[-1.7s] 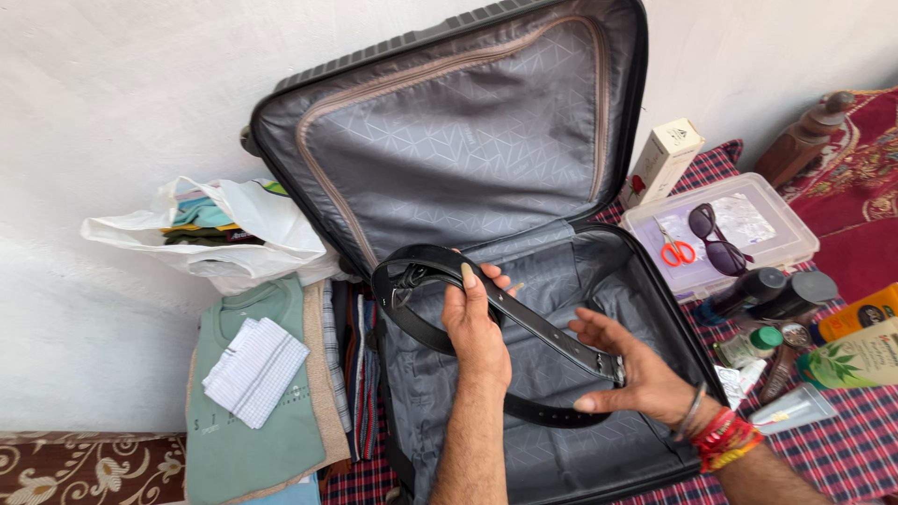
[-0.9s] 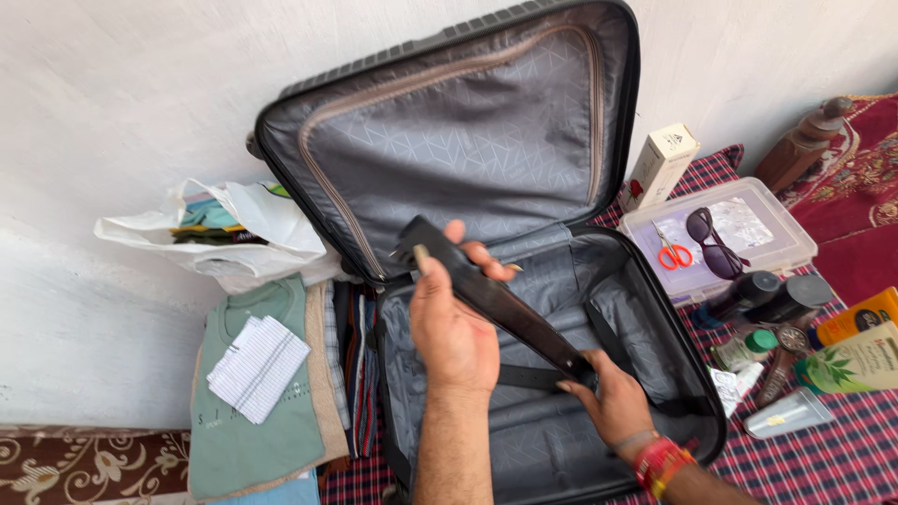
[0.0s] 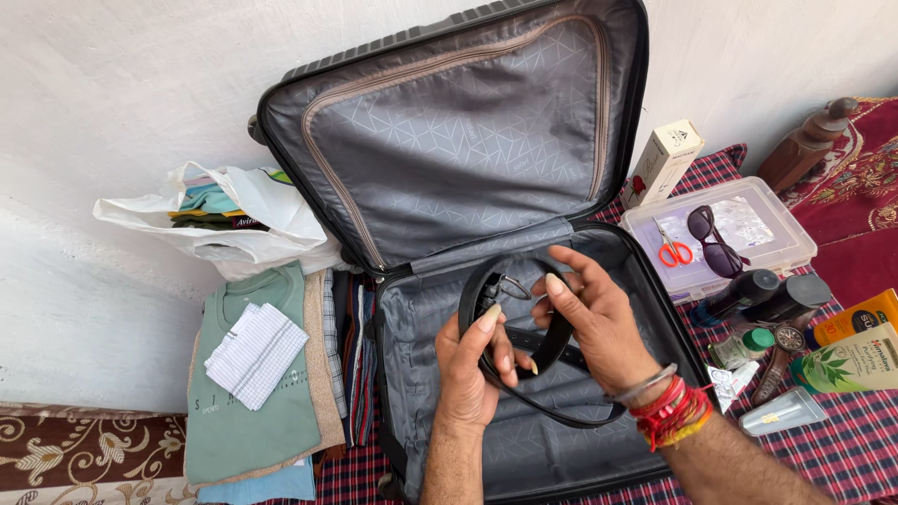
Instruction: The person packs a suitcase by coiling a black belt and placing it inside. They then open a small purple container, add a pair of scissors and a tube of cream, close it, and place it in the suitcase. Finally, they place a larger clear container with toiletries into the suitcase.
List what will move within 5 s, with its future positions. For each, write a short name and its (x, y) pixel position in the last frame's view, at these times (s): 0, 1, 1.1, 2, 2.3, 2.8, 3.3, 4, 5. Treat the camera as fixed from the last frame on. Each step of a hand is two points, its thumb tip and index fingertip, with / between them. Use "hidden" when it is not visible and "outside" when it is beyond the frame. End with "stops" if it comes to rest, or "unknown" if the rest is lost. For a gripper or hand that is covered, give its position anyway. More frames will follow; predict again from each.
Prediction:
black leather belt: (522, 323) (541, 328) (539, 329) (551, 320) (547, 320) (524, 309) (505, 303) (477, 310) (369, 347)
left hand: (490, 315)/(502, 324) (497, 338)/(518, 327) (504, 339)/(522, 331) (462, 338)/(478, 322) (541, 382)/(533, 358) (548, 320)/(496, 266) (485, 284)/(480, 262) (434, 304)/(459, 301) (320, 322)/(357, 340)
right hand: (553, 283)/(549, 251) (562, 291)/(574, 261) (557, 293)/(564, 269) (569, 283)/(573, 283) (569, 281)/(578, 293) (535, 287)/(552, 292) (528, 287)/(533, 246) (491, 371)/(481, 333) (379, 374)/(426, 312)

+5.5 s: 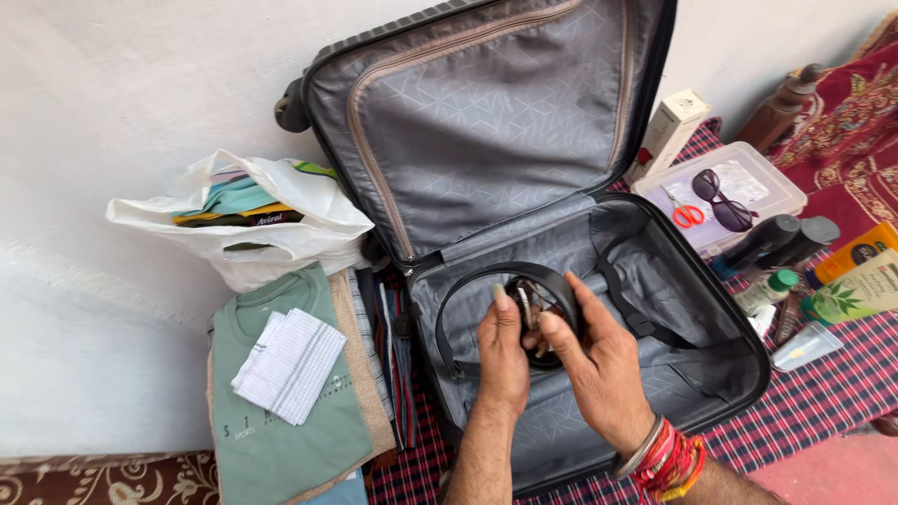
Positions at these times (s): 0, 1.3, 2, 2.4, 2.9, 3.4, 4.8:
black leather belt: (522, 316) (581, 291) (456, 302) (495, 338) (514, 343) (536, 350) (558, 363)
left hand: (497, 290)/(537, 313) (565, 300)/(555, 272) (437, 289)/(449, 287) (480, 323)/(487, 323) (490, 331)/(515, 340) (496, 327)/(538, 347) (571, 346)/(528, 301)
right hand: (546, 320)/(566, 278) (595, 256)/(597, 249) (552, 422)/(547, 435) (560, 309)/(548, 290) (499, 336)/(542, 326) (523, 335)/(555, 284) (567, 370)/(574, 344)

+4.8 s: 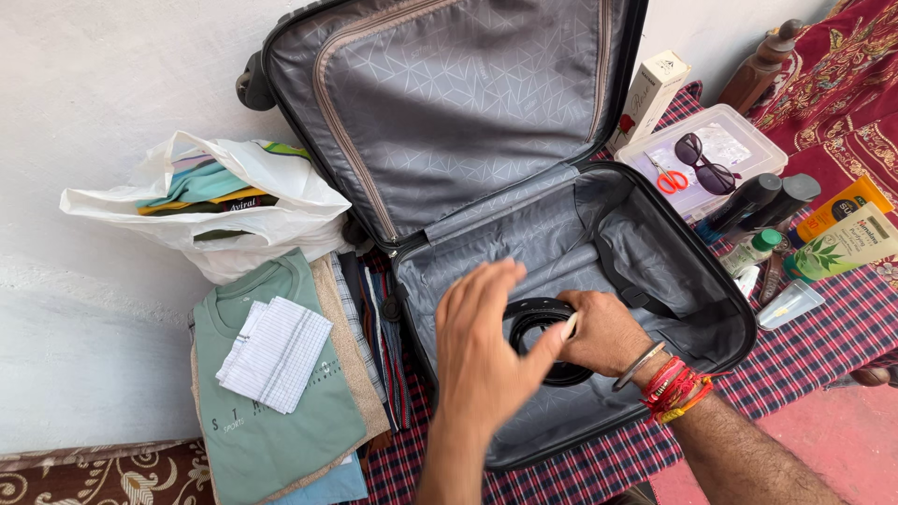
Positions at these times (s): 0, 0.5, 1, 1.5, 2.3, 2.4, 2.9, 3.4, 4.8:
black leather belt: (544, 339) (549, 306) (525, 314) (500, 303) (414, 369) (399, 392) (393, 404) (406, 380) (409, 369)
left hand: (554, 323)/(508, 279) (522, 291)/(540, 294) (491, 301)/(520, 305) (465, 310)/(487, 302) (387, 384)/(397, 363) (369, 411)/(376, 386) (371, 423)/(371, 407) (384, 392)/(381, 382) (407, 405)/(395, 387)
right hand: (553, 346)/(560, 319) (556, 298)/(555, 298) (539, 317)/(568, 266) (507, 372)/(528, 257) (409, 422)/(435, 335) (393, 443)/(413, 356) (374, 458)/(386, 370) (385, 436)/(389, 360) (415, 412)/(380, 372)

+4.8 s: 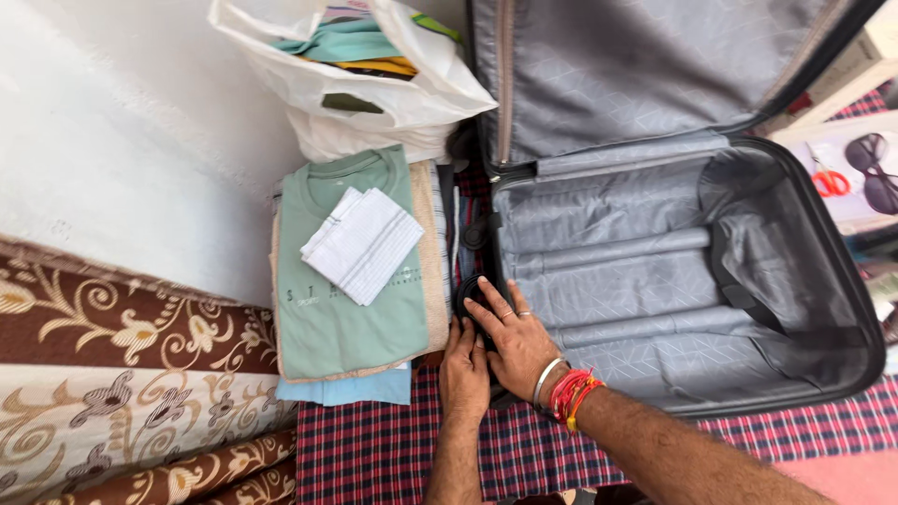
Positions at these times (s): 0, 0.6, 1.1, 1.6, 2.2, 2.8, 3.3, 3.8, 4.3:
dark sunglasses: (874, 173) (874, 173) (874, 173) (874, 173) (874, 173) (874, 173) (874, 173) outside (873, 197)
left hand: (478, 338)/(467, 317) (508, 344)/(465, 338) (503, 315)/(464, 306) (513, 328)/(472, 315) (611, 356)/(581, 320) (754, 376)/(728, 339) (797, 365)/(774, 331) (808, 377)/(786, 341) (809, 380)/(784, 351)
right hand: (490, 346)/(468, 296) (541, 434)/(541, 354) (544, 436)/(543, 357) (541, 436)/(543, 355) (622, 403)/(624, 359) (779, 381)/(774, 340) (869, 347)/(860, 310) outside (897, 187)/outside

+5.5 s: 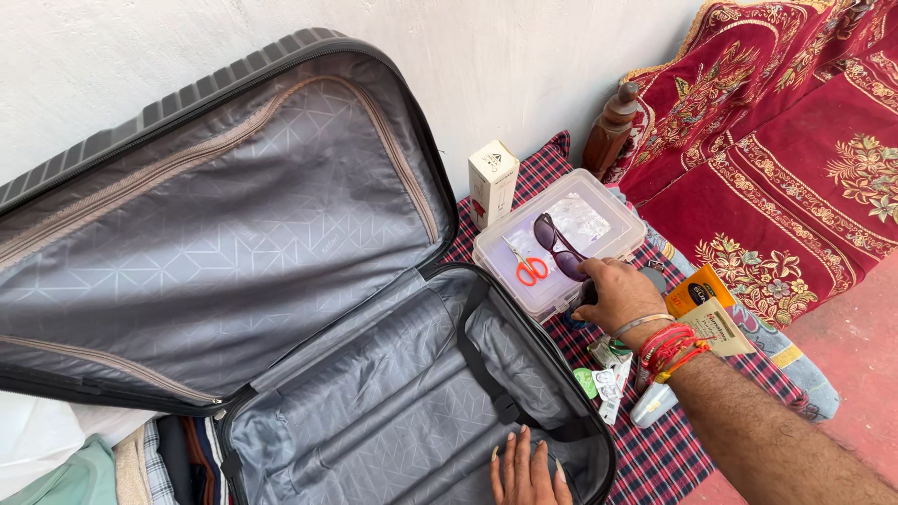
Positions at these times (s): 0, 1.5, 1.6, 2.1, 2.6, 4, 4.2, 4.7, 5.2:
slim black and blue spray bottle: (586, 299) (554, 327) (557, 330) (572, 330) (536, 217) (520, 151) (521, 150) (516, 168) (516, 168)
wide dark grey deodorant can: (633, 292) (633, 292) (633, 292) (624, 297) (559, 139) (548, 133) stops
dark sunglasses: (558, 248) (558, 248) (558, 248) (558, 248) (558, 248) (558, 248) (558, 248) (558, 248) (551, 231)
left hand: (557, 465)/(539, 446) (576, 335)/(551, 310) (578, 333)/(550, 313) (593, 332)/(565, 311) (557, 208)/(525, 186) (508, 188)/(495, 146) (508, 187)/(495, 147) (517, 235)/(507, 207) (547, 282)/(525, 249)
right hand: (575, 315)/(580, 270) (561, 336)/(568, 277) (593, 306)/(611, 255) (619, 306)/(642, 267) (561, 142)/(573, 101) (521, 159)/(515, 123) (517, 162)/(515, 117) (564, 180)/(573, 153) (547, 247)/(569, 202)

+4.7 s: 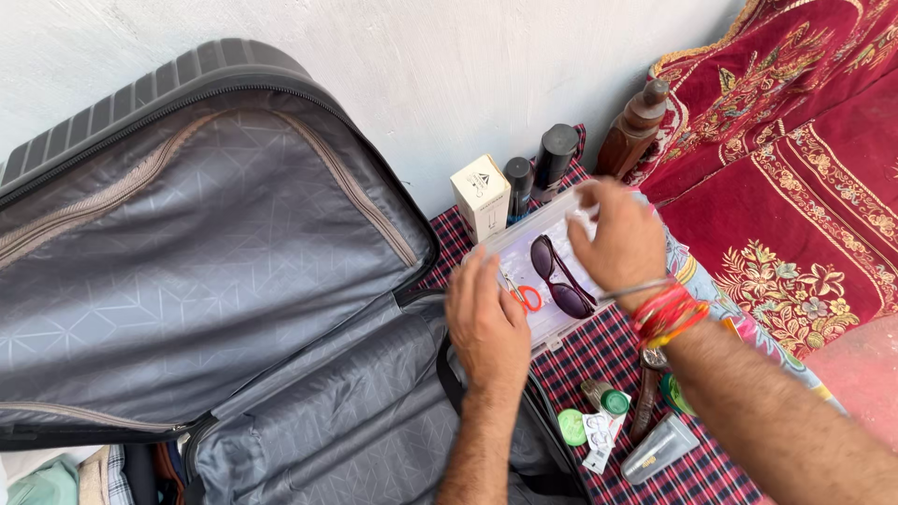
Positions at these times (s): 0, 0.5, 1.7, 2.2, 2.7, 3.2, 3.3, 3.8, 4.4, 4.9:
dark sunglasses: (558, 278) (551, 269) (686, 492) (688, 474) (695, 480) (708, 491) stops
small orange-handled scissors: (522, 295) (528, 299) outside outside (637, 503) (643, 487) stops
left hand: (504, 288)/(495, 256) (539, 330)/(518, 292) outside outside/(620, 502) outside/(604, 491) (550, 382)/(528, 337) (541, 372)/(524, 325) (542, 339)/(545, 303) (498, 351)/(498, 325) (499, 352)/(499, 327)
right hand: (567, 223)/(581, 192) (544, 288)/(574, 238) (663, 480)/(724, 478) (671, 463)/(726, 462) (696, 424)/(729, 414) (631, 248)/(652, 241) (636, 243)/(656, 242) (668, 213)/(670, 231) (560, 291)/(566, 278) (558, 281)/(562, 271)

